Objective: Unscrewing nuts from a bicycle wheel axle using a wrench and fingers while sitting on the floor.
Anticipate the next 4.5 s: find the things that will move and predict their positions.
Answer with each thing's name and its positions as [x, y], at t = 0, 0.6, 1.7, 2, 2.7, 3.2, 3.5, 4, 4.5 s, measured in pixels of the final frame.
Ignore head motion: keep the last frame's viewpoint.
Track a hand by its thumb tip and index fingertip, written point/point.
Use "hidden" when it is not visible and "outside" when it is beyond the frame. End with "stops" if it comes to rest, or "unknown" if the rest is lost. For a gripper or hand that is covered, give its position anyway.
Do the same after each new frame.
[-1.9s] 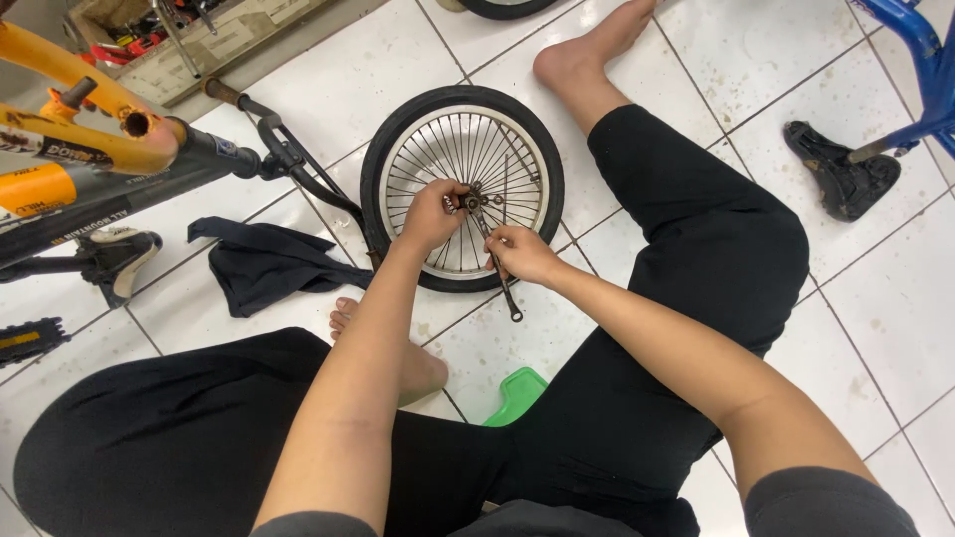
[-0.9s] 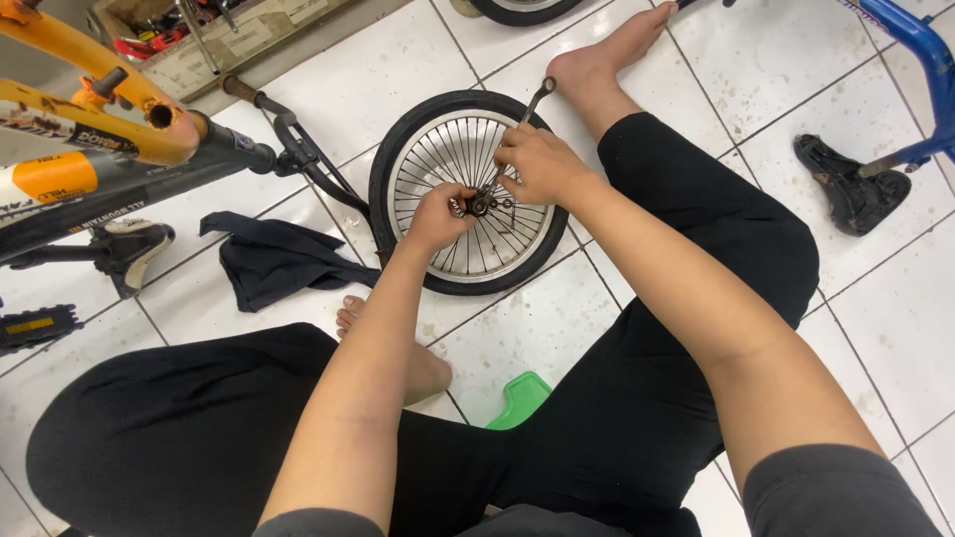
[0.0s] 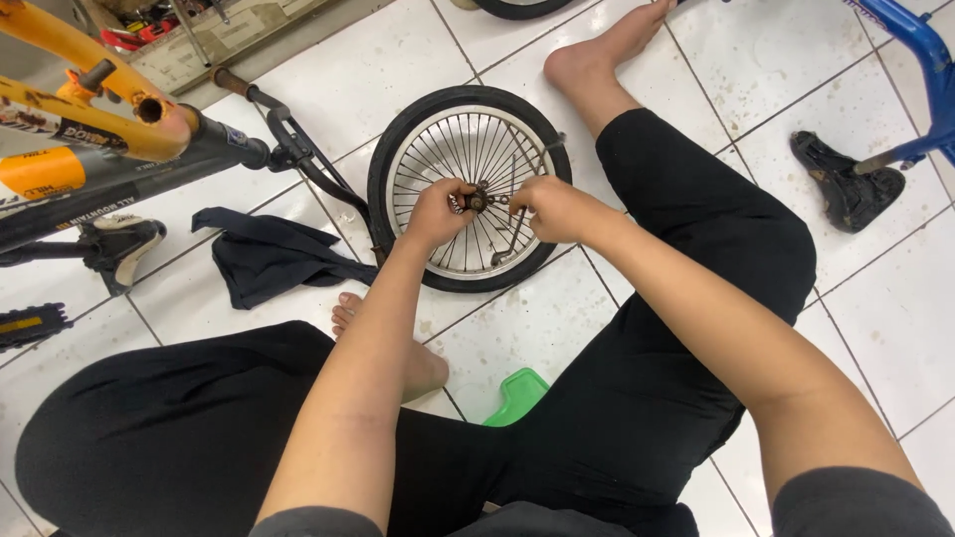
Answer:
metal combination wrench: [530, 201] [551, 215] [499, 268] [506, 265] [517, 258] [529, 146] [539, 179] [513, 262] [533, 239]
right hand: [538, 213]/[518, 217] [533, 226]/[530, 222] [491, 243]/[490, 237] [495, 241]/[489, 241] [500, 238]/[493, 242] [501, 175]/[503, 182] [493, 179]/[497, 186] [496, 235]/[491, 245] [506, 224]/[500, 227]

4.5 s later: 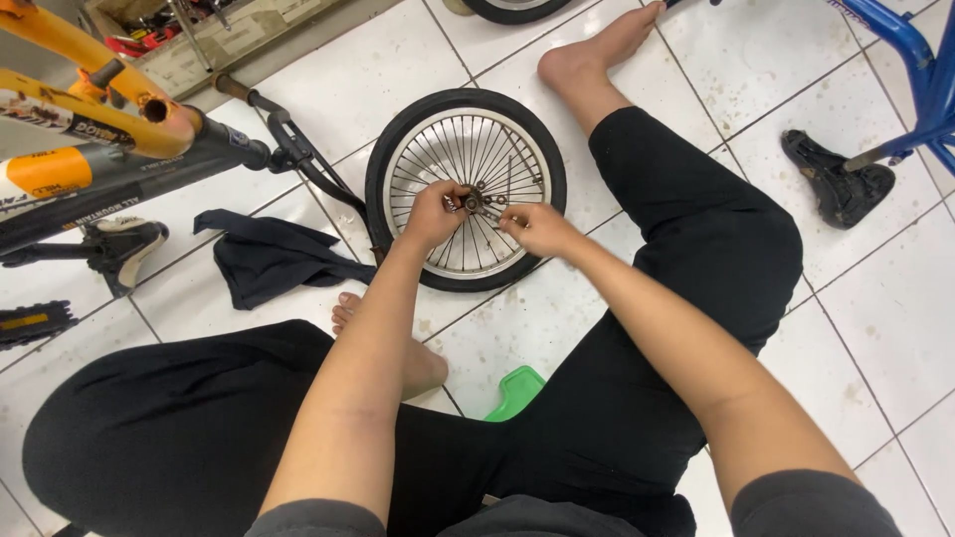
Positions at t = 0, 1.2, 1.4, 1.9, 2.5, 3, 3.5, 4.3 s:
metal combination wrench: [530, 234] [508, 262] [504, 259] [532, 160] [525, 235] [497, 268] [496, 264] [508, 256]
right hand: [503, 219]/[497, 223] [495, 240]/[493, 248] [491, 235]/[487, 246] [499, 184]/[499, 179] [510, 212]/[505, 217] [488, 242]/[483, 248] [485, 237]/[480, 244] [491, 228]/[485, 235]

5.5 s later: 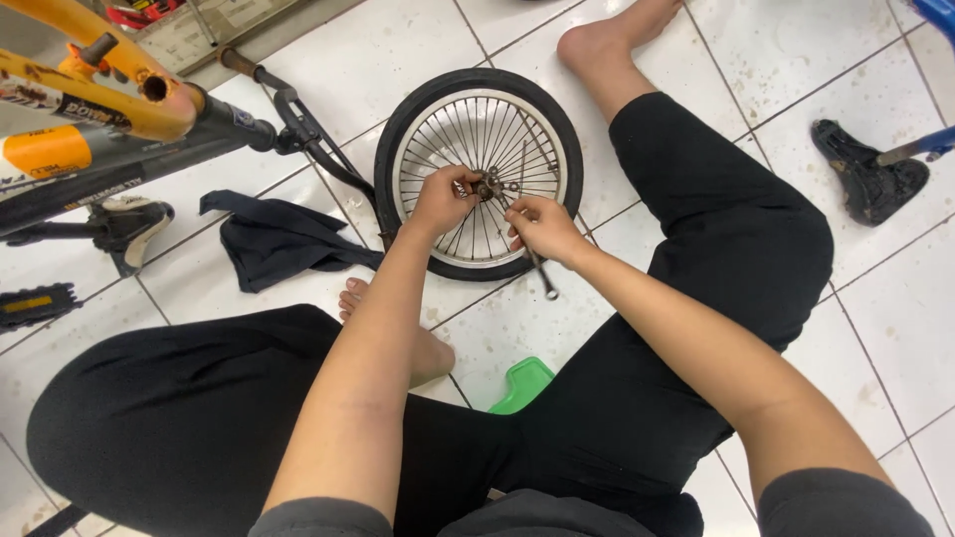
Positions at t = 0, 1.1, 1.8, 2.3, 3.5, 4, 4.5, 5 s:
metal combination wrench: [524, 240] [522, 249] [530, 128] [552, 219] [549, 221] [546, 148] [513, 257] [508, 253]
right hand: [510, 214]/[506, 214] [504, 222]/[500, 227] [503, 166]/[505, 164] [513, 205]/[512, 210] [514, 206]/[514, 208] [511, 164]/[510, 170] [502, 225]/[494, 226] [495, 228]/[490, 229]

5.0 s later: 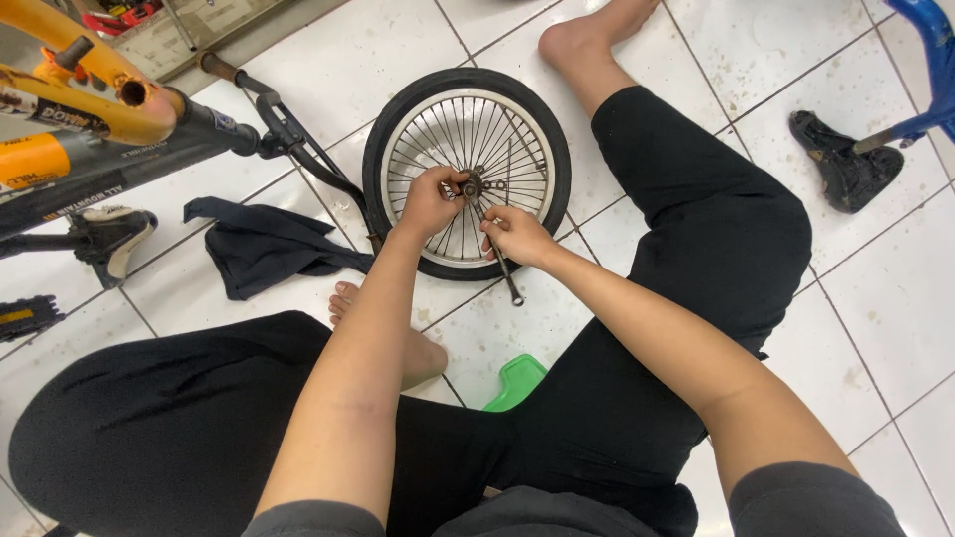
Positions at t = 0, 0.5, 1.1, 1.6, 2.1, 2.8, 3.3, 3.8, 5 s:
metal combination wrench: [497, 248] [522, 125] [507, 250] [500, 253] [540, 183] [518, 225] [483, 257] [493, 251] [526, 234]
left hand: [465, 199]/[466, 176] [465, 196]/[469, 175] [465, 195]/[466, 174] [465, 198]/[468, 177] [462, 197]/[466, 176] [463, 197]/[465, 175] [457, 190]/[467, 175] [476, 177]/[469, 178] [460, 165]/[465, 175]
right hand: [483, 224]/[478, 225] [491, 163]/[491, 165] [495, 222]/[491, 217] [488, 226]/[483, 225] [505, 190]/[504, 186] [503, 202]/[494, 198] [479, 229]/[474, 225] [486, 227]/[479, 226] [501, 211]/[499, 221]

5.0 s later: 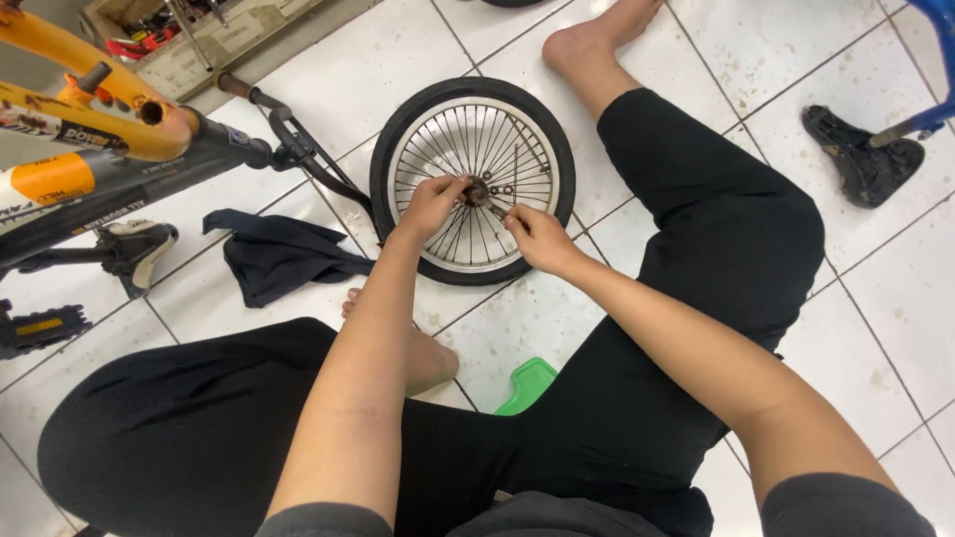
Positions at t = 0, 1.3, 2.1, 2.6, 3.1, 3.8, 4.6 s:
metal combination wrench: [531, 239] [543, 158] [501, 260] [547, 191] [531, 170] [507, 258] [543, 163]
left hand: [465, 173]/[471, 182] [460, 187]/[472, 191] [468, 176]/[474, 184] [470, 194]/[473, 187] [454, 189]/[468, 195] [474, 182]/[475, 191] [456, 184]/[470, 189]
right hand: [507, 217]/[504, 226] [501, 170]/[498, 171] [490, 229]/[482, 239] [510, 201]/[511, 202] [499, 177]/[496, 176] [489, 232]/[486, 239] [495, 178]/[497, 176]

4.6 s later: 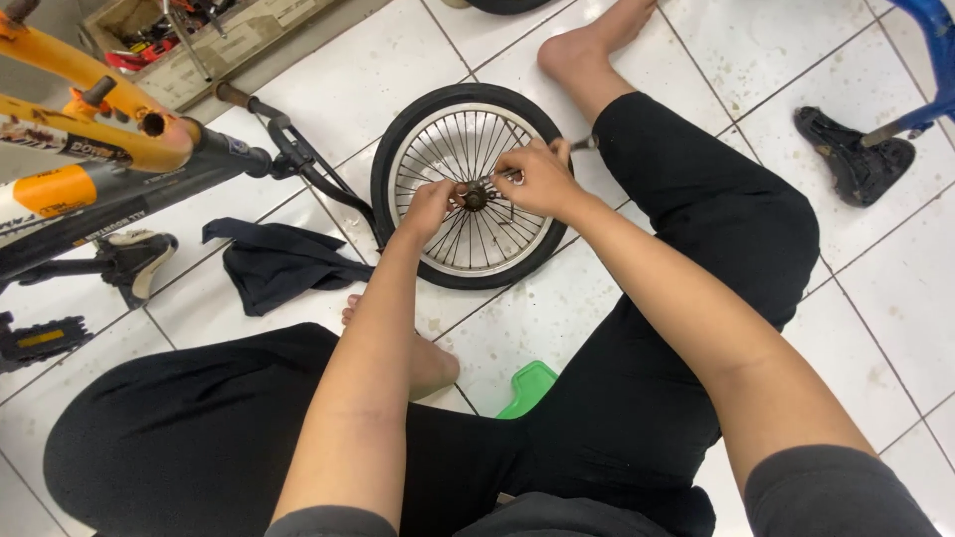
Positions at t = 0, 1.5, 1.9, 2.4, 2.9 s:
metal combination wrench: [540, 166] [543, 163] [515, 151] [516, 260] [511, 261]
left hand: [454, 188]/[468, 192] [475, 177]/[481, 188] [469, 167]/[482, 185] [466, 171]/[478, 185] [479, 174]/[480, 183]
right hand: [493, 182]/[495, 179] [516, 178]/[513, 183] [503, 157]/[490, 160] [511, 230]/[501, 240] [504, 228]/[495, 234]

